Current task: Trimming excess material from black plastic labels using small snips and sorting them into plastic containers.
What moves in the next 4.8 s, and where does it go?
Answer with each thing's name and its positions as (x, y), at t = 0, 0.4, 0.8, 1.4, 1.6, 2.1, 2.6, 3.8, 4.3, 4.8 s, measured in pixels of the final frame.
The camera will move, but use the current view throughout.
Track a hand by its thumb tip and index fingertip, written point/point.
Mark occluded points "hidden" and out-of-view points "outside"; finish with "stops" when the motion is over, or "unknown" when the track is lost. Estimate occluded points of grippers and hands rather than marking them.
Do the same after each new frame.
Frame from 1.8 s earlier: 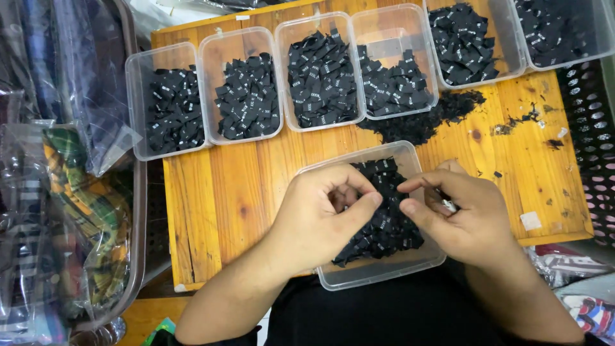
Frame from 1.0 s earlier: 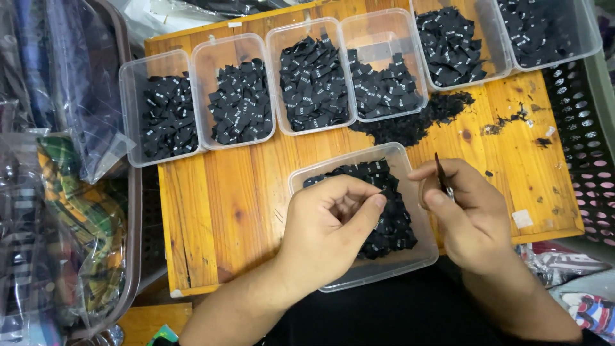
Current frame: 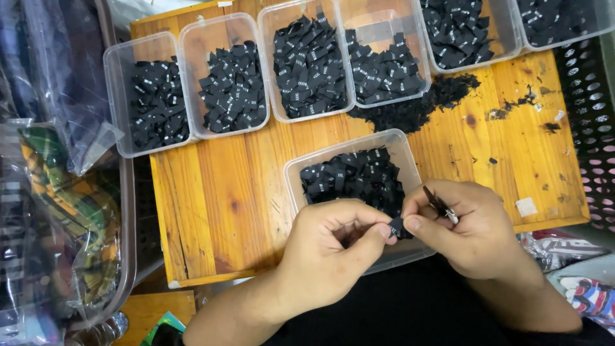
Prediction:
small black thread snips: (441, 207) (444, 211) (433, 220) (458, 210) (458, 207) (444, 210) (454, 215) (437, 220) (440, 210) (440, 214)
small black label: (398, 228) (400, 222) (398, 224) (406, 226) (408, 226) (400, 235) (405, 207) (391, 225) (391, 221) (392, 229)
left hand: (388, 225)/(396, 235) (394, 225)/(395, 220) (390, 228)/(398, 217) (397, 240)/(405, 208) (398, 243)/(406, 210) (389, 237)/(398, 225) (365, 228)/(361, 222) (386, 233)/(386, 231) (387, 235)/(387, 226) (385, 232)/(383, 238)
right hand: (405, 218)/(410, 225) (406, 217)/(408, 225) (440, 233)/(421, 229) (420, 219)/(418, 221) (422, 217)/(421, 222) (408, 224)/(410, 228) (416, 208)/(414, 205) (399, 223)/(396, 218) (400, 214)/(401, 219) (402, 227)/(396, 220)

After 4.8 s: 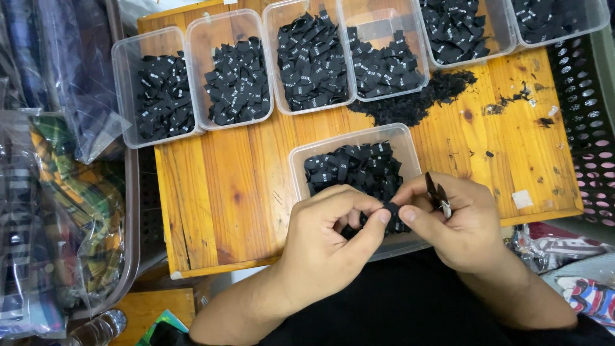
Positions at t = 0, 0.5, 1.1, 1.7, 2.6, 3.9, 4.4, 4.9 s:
small black thread snips: (438, 197) (438, 199) (438, 200) (437, 201) (451, 202) (412, 207) (403, 204) (403, 206)
small black label: (392, 211) (394, 212) (392, 215) (393, 213) (403, 214) (397, 197) stops
left hand: (385, 212)/(384, 218) (388, 214)/(383, 222) (394, 222)/(385, 222) (386, 216)/(386, 218) (387, 209)/(374, 186) (391, 204)/(396, 198) stops
right hand: (402, 210)/(396, 205) (399, 210)/(397, 208) (397, 210)/(398, 211) (396, 212)/(396, 210) (410, 210)/(406, 208) (419, 226)/(399, 209) (408, 218)/(397, 216) (408, 220)/(397, 221)

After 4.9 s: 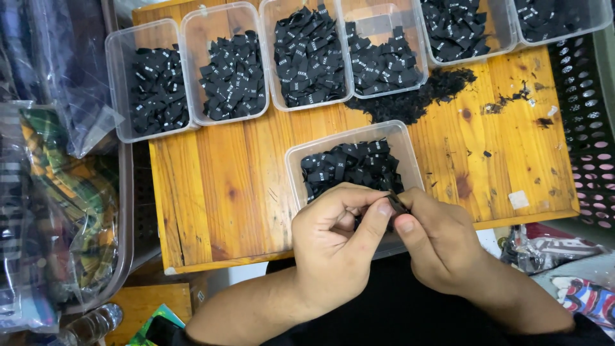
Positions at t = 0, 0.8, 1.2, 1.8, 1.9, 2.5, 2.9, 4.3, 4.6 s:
small black thread snips: (399, 206) (457, 189) (442, 195) (443, 194) (447, 195) (463, 195) (462, 182) (452, 206) (440, 204)
small black label: (387, 198) (450, 179) (442, 190) (437, 188) (435, 187) (424, 201) (427, 197) (409, 217) (398, 208)
left hand: (384, 206)/(387, 200) (444, 187)/(448, 186) (440, 195)/(441, 194) (432, 194)/(435, 193) (430, 195)/(432, 194) (425, 207)/(434, 183) (421, 203)/(421, 192) (405, 223)/(405, 211) (396, 210)/(393, 210)
right hand: (403, 220)/(393, 221) (467, 202)/(444, 219) (449, 209)/(433, 219) (451, 205)/(436, 224) (457, 207)/(437, 226) (434, 204)/(432, 202) (439, 199)/(431, 198) (418, 215)/(414, 217) (449, 221)/(415, 220)

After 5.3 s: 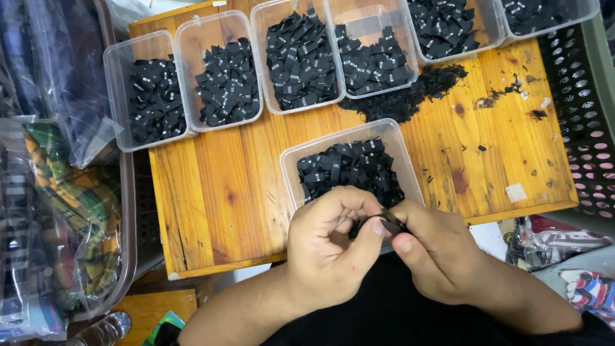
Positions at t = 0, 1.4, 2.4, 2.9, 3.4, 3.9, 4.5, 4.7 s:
small black thread snips: (394, 224) (419, 212) (458, 196) (440, 202) stops
small black label: (381, 218) (416, 208) (453, 187) (438, 189) stops
left hand: (379, 220)/(380, 217) (416, 211)/(415, 209) (451, 191)/(452, 193) (436, 192)/(434, 197) (444, 192)/(445, 191) (443, 193)/(443, 193) stops
right hand: (402, 238)/(390, 241) (427, 225)/(416, 230) (467, 205)/(448, 223) (448, 213)/(435, 223) (451, 213)/(435, 221) (448, 214)/(434, 221) (452, 208)/(438, 224) (449, 211)/(441, 225)

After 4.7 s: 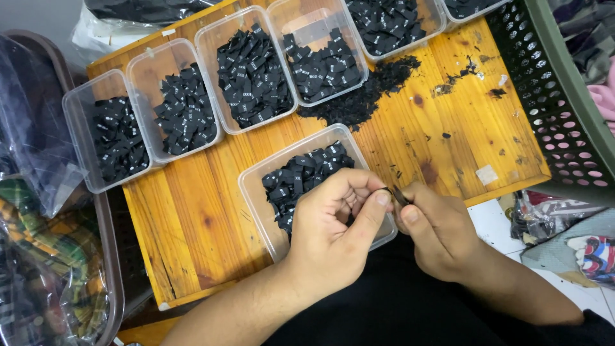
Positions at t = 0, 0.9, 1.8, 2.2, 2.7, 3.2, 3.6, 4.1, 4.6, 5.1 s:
small black thread snips: (401, 198) (401, 197) (435, 183) (424, 187) (428, 141) (435, 141) (404, 146) (390, 149) stops
small black label: (386, 189) (386, 196) (386, 195) (366, 205) (195, 142) hidden hidden hidden hidden hidden
left hand: (384, 195)/(386, 194) (384, 198)/(384, 203) (372, 214)/(370, 193) (353, 206)/(351, 213) (189, 141)/(196, 143) (217, 109)/(209, 79) (214, 148)/(217, 129) (272, 185)/(278, 178) (311, 199)/(319, 205) (323, 206)/(321, 222)
right hand: (406, 210)/(405, 223) (404, 207)/(404, 222) (399, 191)/(402, 193) (396, 208)/(388, 181) (420, 145)/(405, 136) (417, 147)/(406, 139) (394, 150)/(402, 133) (381, 154)/(386, 135) (378, 151)/(382, 135) (377, 152)/(380, 135)

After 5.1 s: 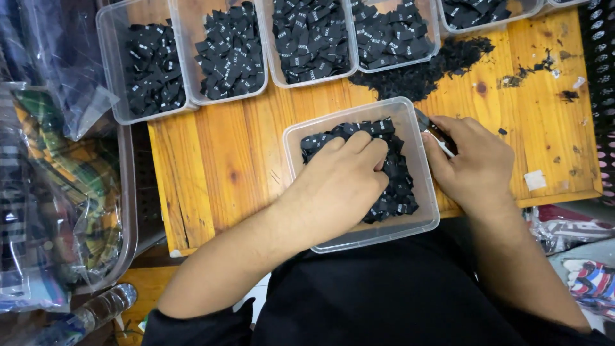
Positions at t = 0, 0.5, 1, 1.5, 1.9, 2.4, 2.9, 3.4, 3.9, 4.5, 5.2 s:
small black thread snips: (437, 134) (445, 125) (455, 112) (470, 109) (490, 108) (465, 210) (440, 218) (430, 207) (465, 191) (471, 197) (448, 196)
square clear tub of black labels: (361, 175) (361, 175) (361, 175) (361, 175) (361, 175) (361, 175) (358, 163) (341, 130) (339, 131) (339, 131) (350, 141)
black label strip: hidden hidden hidden hidden (376, 234) (404, 223) (378, 185) (362, 158) (392, 178) (407, 182) (414, 189)
left hand: (364, 179)/(360, 195) (371, 174)/(377, 176) (378, 188)/(375, 172) (389, 210)/(386, 184) (395, 241)/(400, 243) (398, 235)/(402, 216) (377, 189)/(386, 174) (361, 161)/(364, 156) (385, 181)/(393, 179) (396, 181)/(402, 174) (326, 214)/(296, 156)
right hand: (426, 134)/(431, 117) (438, 129)/(443, 107) (453, 122)/(455, 101) (472, 120)/(474, 95) (488, 126)/(491, 88) (413, 226)/(419, 208) (397, 249)/(427, 210) (381, 201)/(421, 192) (406, 189)/(408, 166) (414, 189)/(413, 183) (425, 182)/(420, 177)

